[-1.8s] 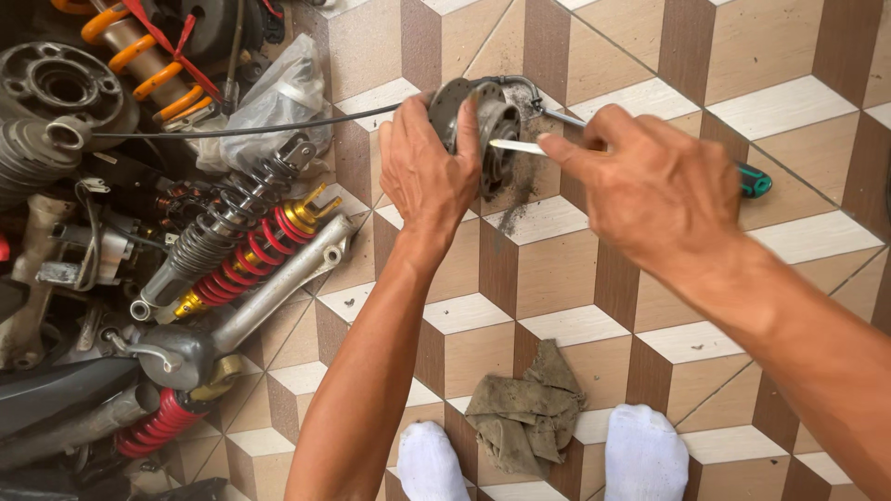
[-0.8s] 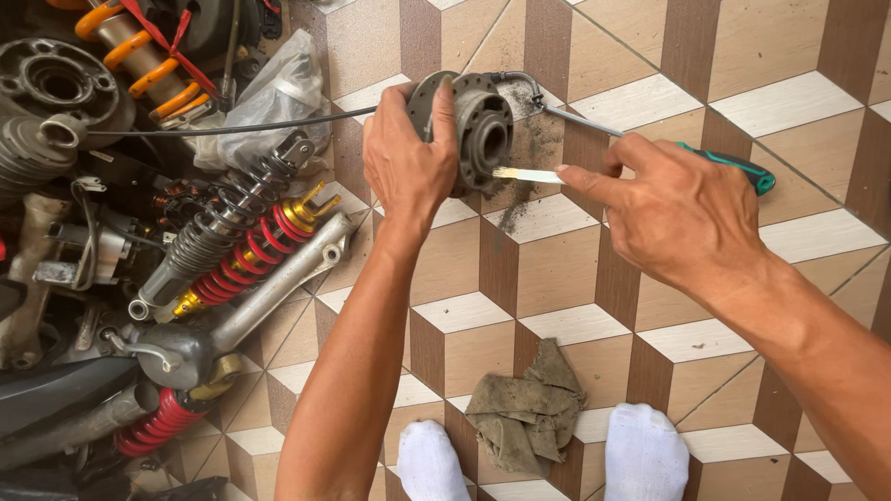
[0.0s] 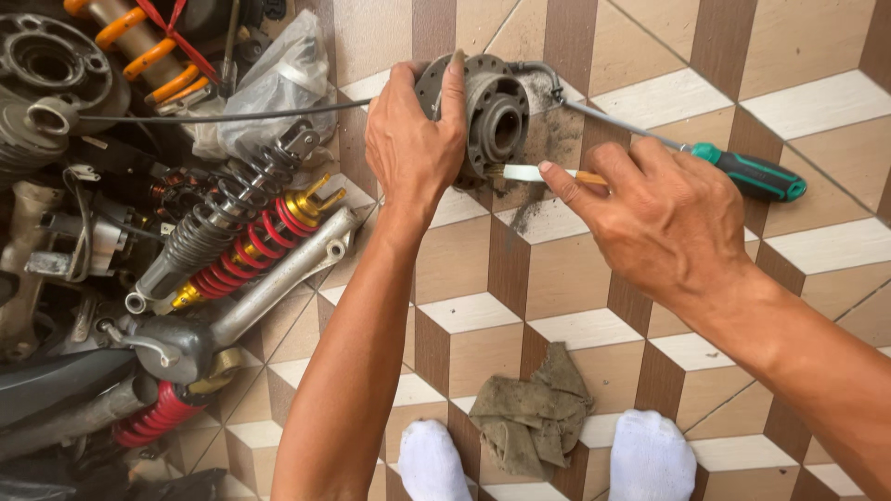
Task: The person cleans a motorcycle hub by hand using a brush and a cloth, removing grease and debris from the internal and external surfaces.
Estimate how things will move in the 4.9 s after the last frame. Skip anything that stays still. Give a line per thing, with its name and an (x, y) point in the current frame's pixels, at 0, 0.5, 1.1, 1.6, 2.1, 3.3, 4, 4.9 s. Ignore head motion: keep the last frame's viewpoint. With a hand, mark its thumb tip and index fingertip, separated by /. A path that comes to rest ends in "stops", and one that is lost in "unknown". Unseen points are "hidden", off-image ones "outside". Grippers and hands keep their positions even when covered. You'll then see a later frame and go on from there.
grey metal wheel hub: (477, 120) (465, 97) (492, 128) (504, 123) (507, 120) (510, 119) (508, 123) (492, 158)
small paintbrush: (532, 173) (574, 143) (535, 168) (554, 164) (564, 159) (564, 141) (607, 196) (527, 200)
left hand: (460, 67)/(431, 77) (437, 99)/(406, 74) (486, 84)/(450, 69) (512, 86)/(472, 63) (520, 86)/(474, 59) (521, 72)/(479, 49) (505, 104)/(468, 89) (493, 90)/(451, 101)
right hand: (592, 190)/(550, 170) (620, 185)/(603, 151) (608, 188)/(551, 164) (634, 191)/(582, 169) (625, 169)/(588, 164) (639, 144)/(592, 152) (662, 219)/(645, 202) (604, 218)/(553, 198)

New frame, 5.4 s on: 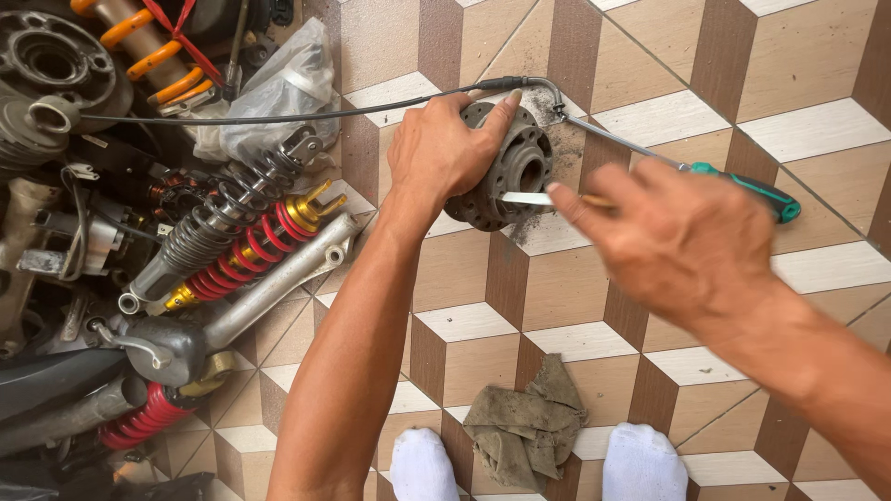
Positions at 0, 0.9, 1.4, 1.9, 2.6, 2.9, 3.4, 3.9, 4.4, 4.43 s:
grey metal wheel hub: (501, 164) (491, 175) (479, 180) (482, 181) (493, 186) stops
small paintbrush: (536, 199) (587, 209) (572, 197) (577, 203) (585, 204) (585, 204) (591, 206) (585, 217) (579, 198) (577, 200)
left hand: (515, 103)/(476, 105) (478, 109)/(457, 124) (449, 128)/(426, 138) (447, 138)/(432, 150) (478, 146)/(443, 144) (478, 145)/(445, 145) (479, 146)/(448, 146) stops
right hand: (607, 211)/(568, 196) (649, 217)/(607, 203) (628, 225)/(605, 198) (624, 220)/(622, 218) (631, 214)/(623, 218) (644, 227)/(634, 236) (637, 208)/(640, 227) (618, 240)/(631, 236) (622, 223)/(603, 207) (625, 215)/(597, 195)

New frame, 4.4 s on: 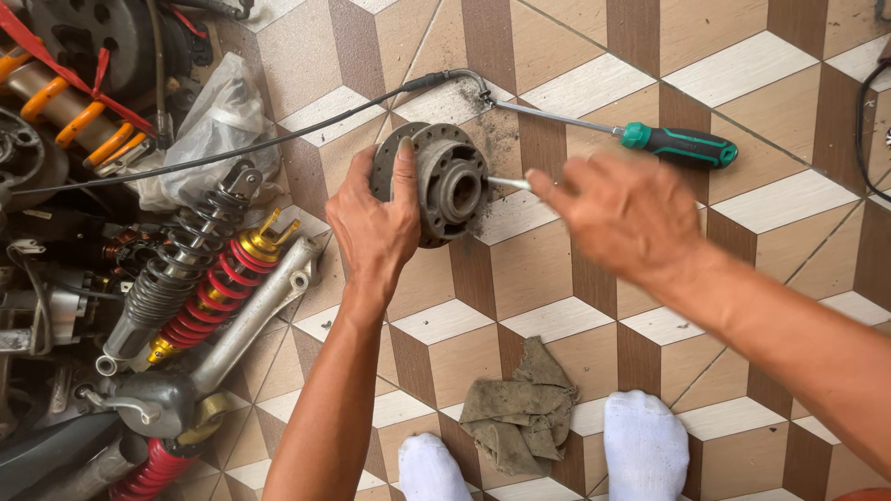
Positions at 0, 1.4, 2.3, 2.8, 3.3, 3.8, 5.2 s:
grey metal wheel hub: (434, 184) (424, 210) (414, 250) (406, 229) (408, 232) (409, 224) (408, 206)
small paintbrush: (517, 184) (554, 207) (502, 215) (456, 201) (477, 214) (475, 269) (502, 240)
left hand: (411, 148)/(384, 149) (408, 179)/(376, 183) (389, 197)/(375, 181) (369, 206)/(376, 190) (373, 207)/(380, 189) (370, 201)/(374, 182) (373, 191)/(362, 178)
right hand: (565, 189)/(535, 175) (596, 226)/(580, 201) (557, 239)/(515, 215) (518, 219)/(475, 214) (527, 235)/(482, 228) (518, 253)/(471, 236) (566, 253)/(516, 236)

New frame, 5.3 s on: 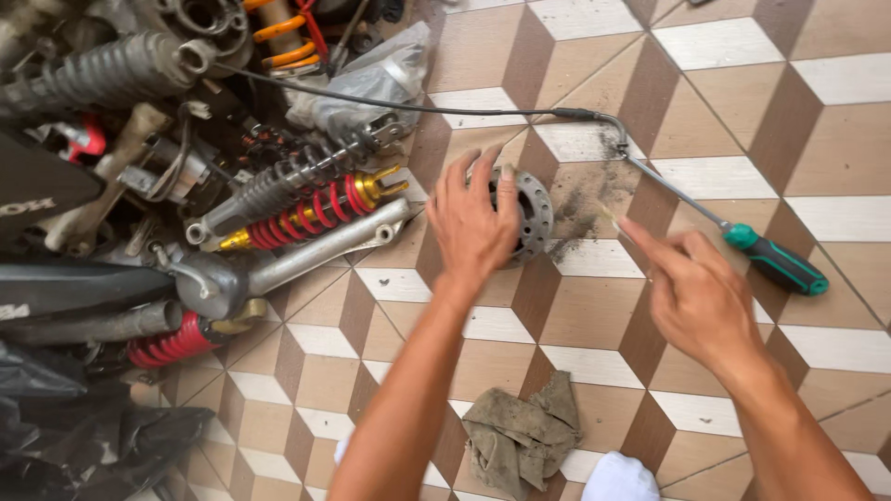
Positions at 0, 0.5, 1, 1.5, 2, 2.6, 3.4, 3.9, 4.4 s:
grey metal wheel hub: (514, 214) (515, 209) (517, 201) (518, 207) (518, 208) (519, 206) (527, 206) stops
small paintbrush: (618, 223) (553, 236) (564, 212) (563, 253) (573, 240) (576, 252) (580, 215) (568, 248) (578, 200)
left hand: (507, 174)/(496, 151) (501, 156)/(508, 156) (497, 155)/(501, 156) (498, 155)/(500, 154) (497, 156)/(499, 156) (489, 157)/(496, 153) (514, 153)/(513, 157) (508, 150)/(511, 155) (503, 153)/(505, 159)
right hand: (651, 274)/(618, 237) (582, 274)/(560, 239) (579, 267)/(557, 230) (603, 273)/(569, 241) (601, 263)/(564, 235) (589, 265)/(569, 249) (608, 264)/(575, 233) (604, 269)/(578, 235) (610, 255)/(578, 222)

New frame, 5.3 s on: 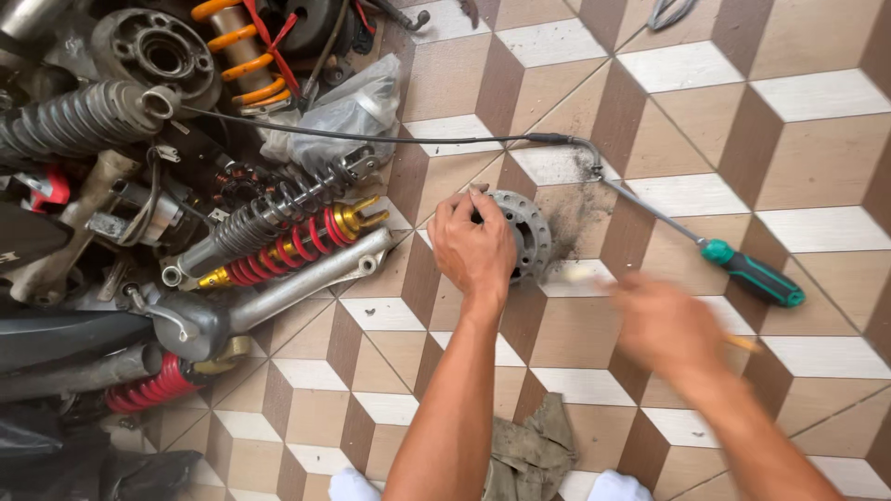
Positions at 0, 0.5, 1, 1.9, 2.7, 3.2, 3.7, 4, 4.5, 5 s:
grey metal wheel hub: (510, 237) (501, 227) (517, 228) (515, 218) (517, 221) (516, 222) (515, 224) (506, 210) (507, 219) (509, 220)
small paintbrush: (592, 278) (571, 264) (551, 293) (554, 221) (556, 220) (569, 255) (572, 206) (574, 273) (559, 268) (571, 252)
left hand: (480, 187)/(484, 185) (463, 189)/(453, 187) (505, 169)/(505, 178) (488, 169)/(492, 176) (487, 170)/(490, 174) (488, 171)/(490, 175) (486, 172)/(490, 178) (467, 167)/(460, 173) (493, 162)/(493, 166) (495, 162)/(492, 166)
right hand: (627, 269)/(586, 243) (618, 299)/(586, 269) (581, 302)/(549, 264) (591, 274)/(565, 240) (602, 257)/(564, 227) (604, 255)/(567, 229) (605, 243)/(567, 220) (630, 298)/(594, 267) (593, 285)/(560, 254) (607, 265)/(570, 238)

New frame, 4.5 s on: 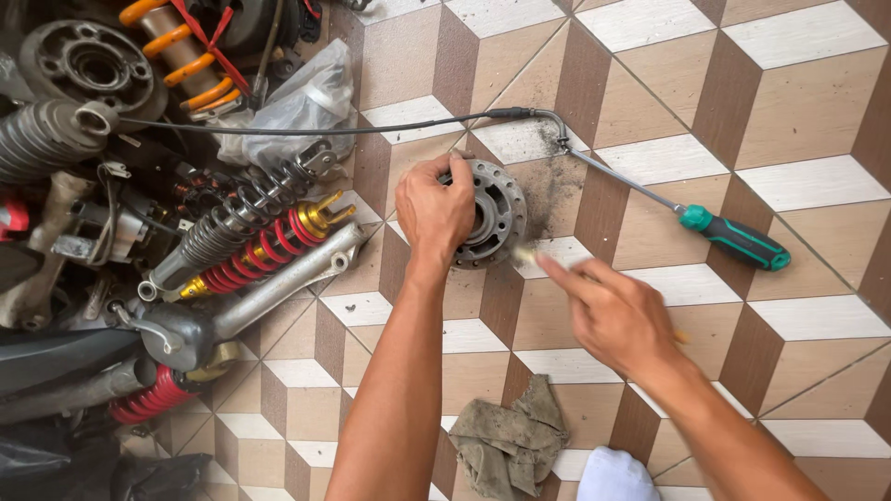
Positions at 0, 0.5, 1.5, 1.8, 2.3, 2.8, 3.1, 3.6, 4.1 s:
grey metal wheel hub: (479, 212) (481, 213) (480, 205) (477, 210) (468, 198) (472, 202) (472, 193) (474, 202) (477, 201)
small paintbrush: (533, 259) (544, 241) (520, 262) (525, 241) (553, 242) (525, 242) (522, 197) (529, 269) (533, 191)
left hand: (455, 155)/(459, 158) (457, 155)/(458, 157) (452, 148)/(448, 150) (451, 150)/(448, 152) (424, 148)/(425, 158) (458, 142)/(452, 143) (451, 142)/(449, 140) (451, 146)/(444, 147) (448, 149)/(442, 152)
right hand: (570, 273)/(532, 245) (583, 251)/(542, 228) (552, 268)/(521, 234) (550, 275)/(519, 245) (581, 270)/(547, 240) (561, 259)/(520, 228) (564, 241)/(527, 204) (568, 261)/(530, 233) (557, 254)/(534, 218)

